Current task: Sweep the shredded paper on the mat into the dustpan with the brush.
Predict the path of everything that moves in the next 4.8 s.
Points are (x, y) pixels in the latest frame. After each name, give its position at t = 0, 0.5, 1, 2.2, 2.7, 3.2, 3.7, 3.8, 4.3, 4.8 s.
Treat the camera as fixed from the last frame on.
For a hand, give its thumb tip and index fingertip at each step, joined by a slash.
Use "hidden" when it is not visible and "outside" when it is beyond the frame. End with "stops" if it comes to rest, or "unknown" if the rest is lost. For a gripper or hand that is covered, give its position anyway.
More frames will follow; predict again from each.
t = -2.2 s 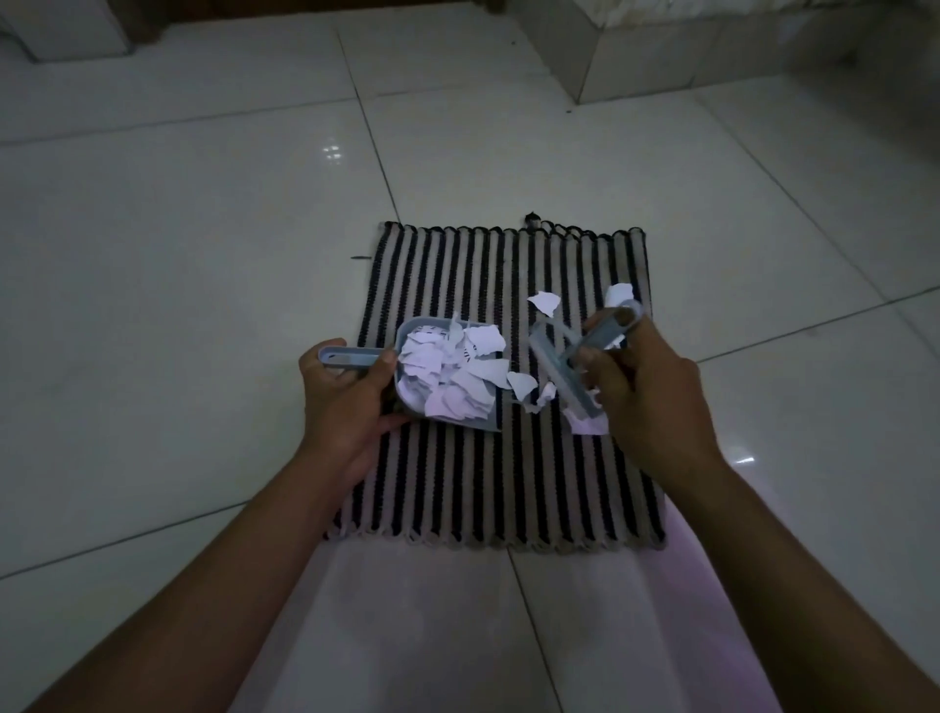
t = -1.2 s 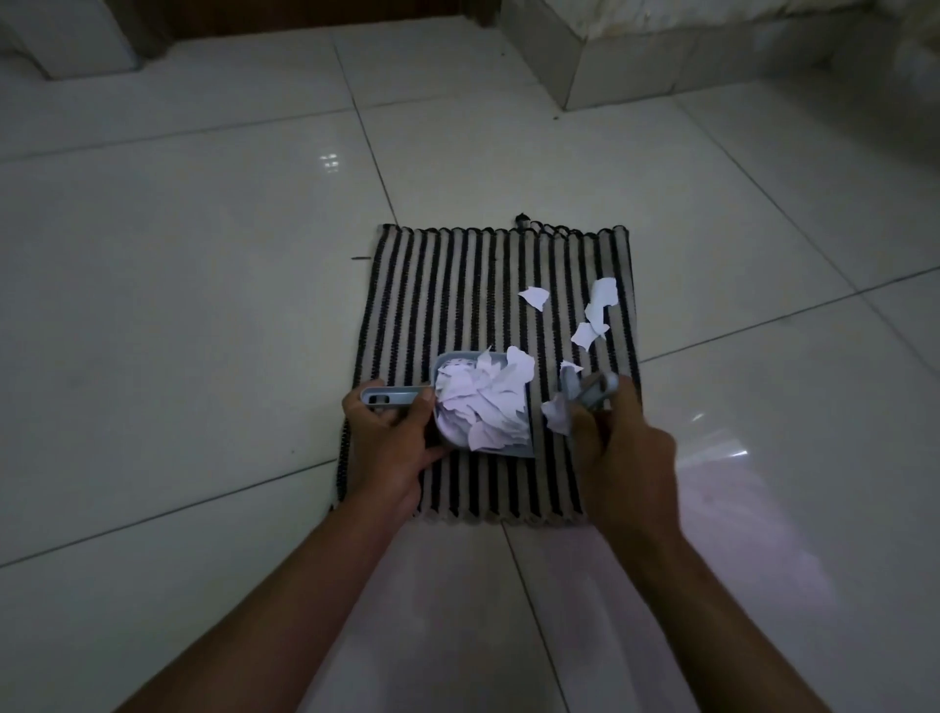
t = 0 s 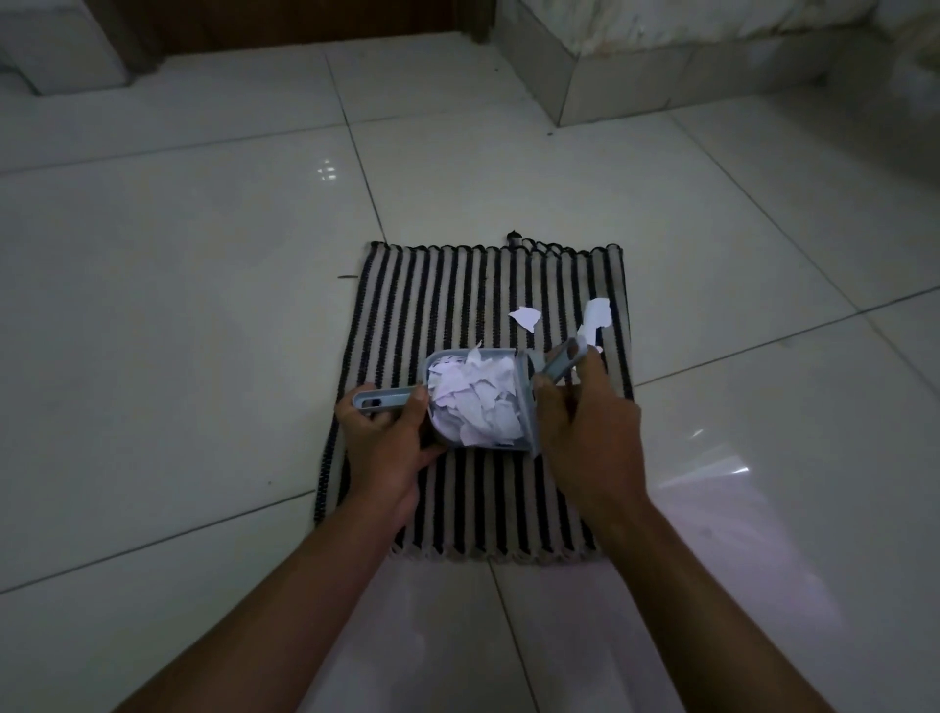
small blue-grey dustpan: (466, 398) (445, 376) (432, 373) (442, 387) (457, 378) (459, 380) (454, 383) (460, 384) (457, 381) (464, 397)
small blue-grey hand brush: (540, 382) (538, 280) (541, 301) (519, 334) (616, 270) (612, 330) (579, 371) (548, 376) (585, 320) (555, 382)
pile of white shredded paper: (476, 397) (455, 376) (442, 371) (451, 385) (463, 378) (466, 380) (464, 383) (472, 384) (468, 382) (476, 397)
left hand: (427, 392)/(381, 384) (406, 362)/(359, 341) (389, 360)/(344, 341) (404, 378)/(356, 371) (421, 371)/(375, 362) (424, 369)/(377, 357) (417, 373)/(372, 361) (423, 375)/(374, 362) (420, 372)/(375, 363) (428, 387)/(379, 374)
right hand: (542, 371)/(549, 361) (549, 273)/(552, 234) (543, 292)/(556, 245) (529, 319)/(542, 281) (628, 275)/(628, 224) (621, 312)/(636, 271) (589, 349)/(606, 323) (550, 361)/(565, 336) (581, 318)/(599, 280) (555, 371)/(572, 341)

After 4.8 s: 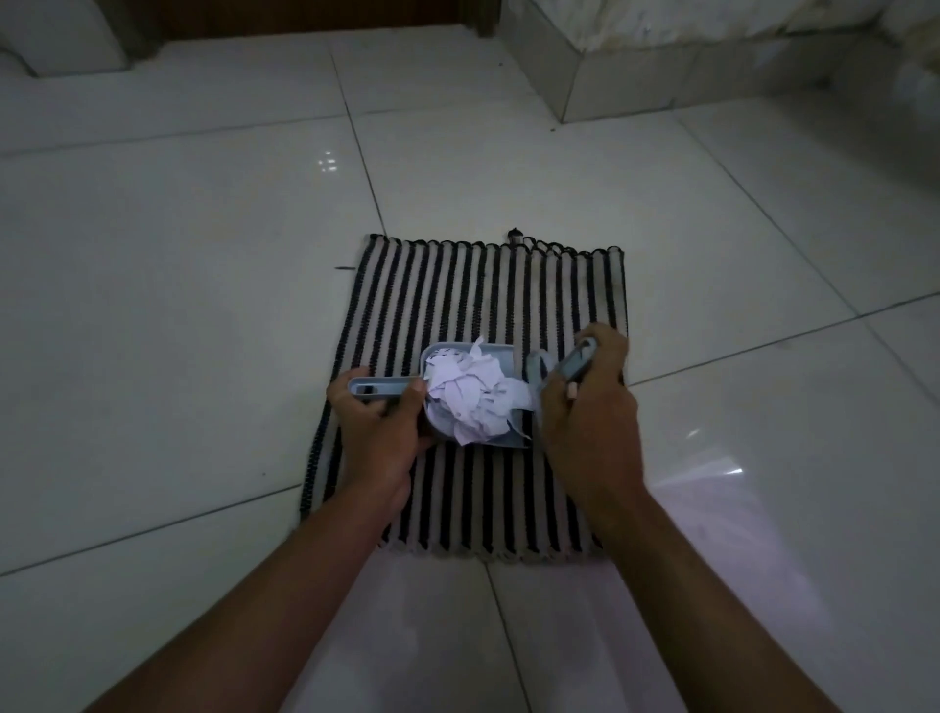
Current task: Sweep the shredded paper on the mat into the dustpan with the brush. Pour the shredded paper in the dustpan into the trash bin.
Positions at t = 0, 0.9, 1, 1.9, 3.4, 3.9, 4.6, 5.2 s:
pile of white shredded paper: (473, 393) (509, 260) (550, 150) hidden hidden hidden hidden hidden

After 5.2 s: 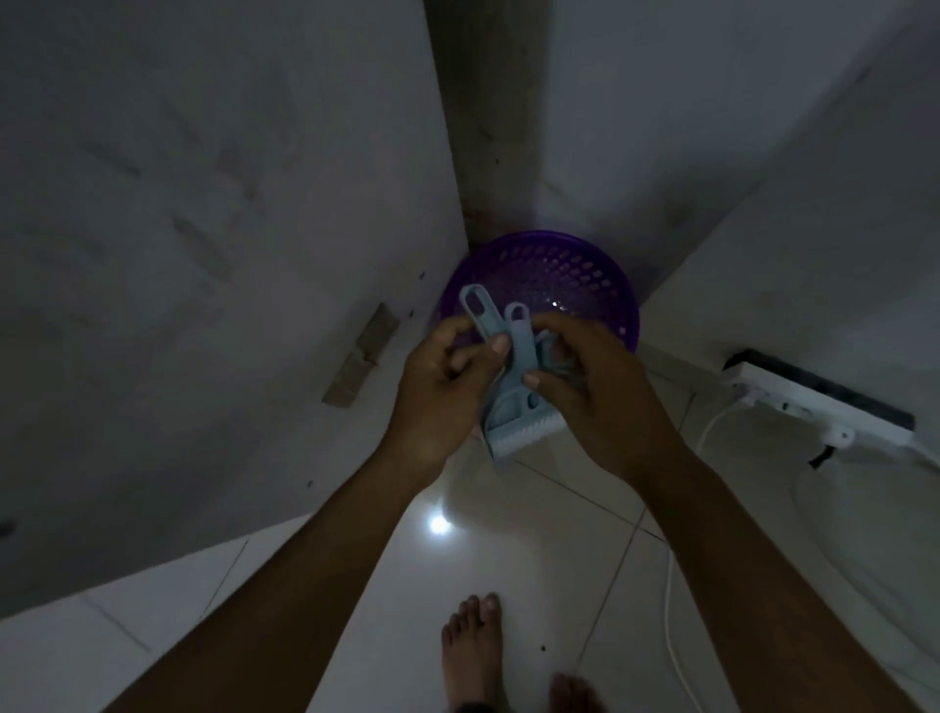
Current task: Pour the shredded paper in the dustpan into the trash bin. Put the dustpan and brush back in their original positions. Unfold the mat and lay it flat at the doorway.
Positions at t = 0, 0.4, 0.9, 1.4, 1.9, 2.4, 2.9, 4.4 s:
small blue-grey dustpan: (514, 397) (517, 509) (472, 567) (414, 499) (406, 484) (406, 486) (356, 573) hidden
small blue-grey hand brush: (521, 388) (518, 488) (460, 543) (415, 486) (407, 477) (407, 478) (352, 565) hidden
left hand: (503, 340)/(505, 326) (484, 375)/(501, 407) (432, 461)/(433, 458) (395, 455)/(394, 461) (397, 488)/(382, 459) (402, 512)/(392, 471) (340, 627)/(319, 566) unknown
right hand: (532, 374)/(532, 322) (511, 428)/(512, 410) (442, 522)/(451, 532) (397, 539)/(431, 446) (386, 511)/(423, 436) (386, 520)/(422, 440) (358, 628)/(370, 523) unknown

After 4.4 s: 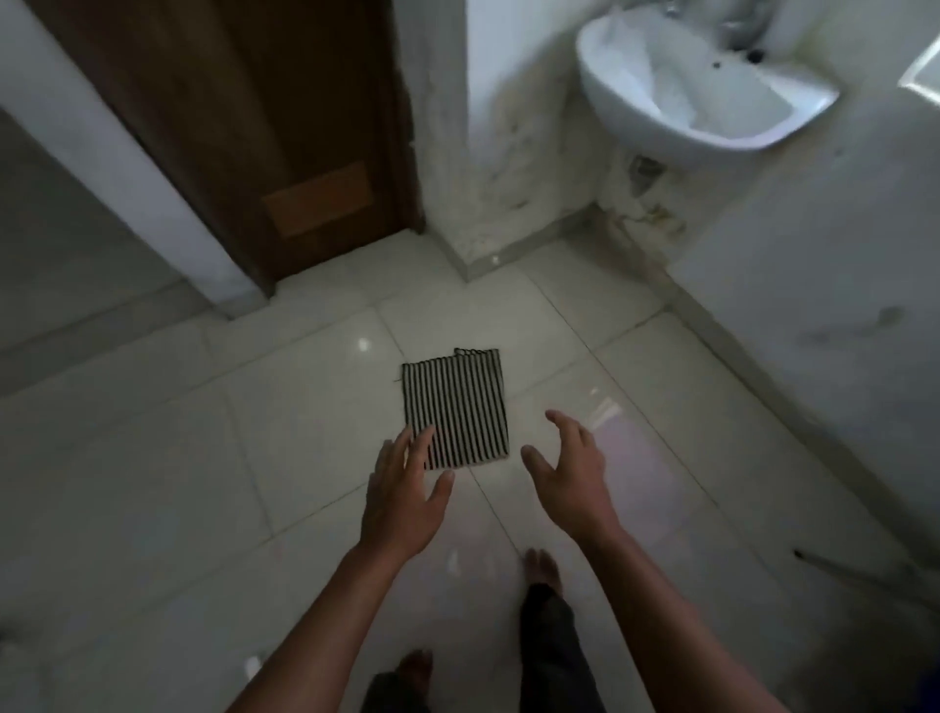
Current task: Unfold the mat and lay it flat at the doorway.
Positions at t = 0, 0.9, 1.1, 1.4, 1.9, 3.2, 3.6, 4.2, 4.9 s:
black and grey striped mat: (455, 407) (455, 407) (456, 416) (440, 427) (438, 427) (443, 431) (399, 399) (387, 356) (362, 295)
left hand: (449, 470)/(426, 425) (460, 460)/(449, 441) (462, 466)/(451, 446) (450, 470)/(445, 460) (443, 472)/(442, 463) (436, 471)/(418, 452) (397, 432)/(379, 420) (387, 389)/(371, 375) (368, 329)/(353, 320)
right hand: (527, 446)/(551, 409) (505, 435)/(513, 422) (492, 431)/(491, 419) (460, 440)/(462, 430) (470, 437)/(466, 435) (482, 454)/(485, 431) (448, 409)/(449, 390) (408, 378)/(417, 352) (390, 321)/(389, 303)

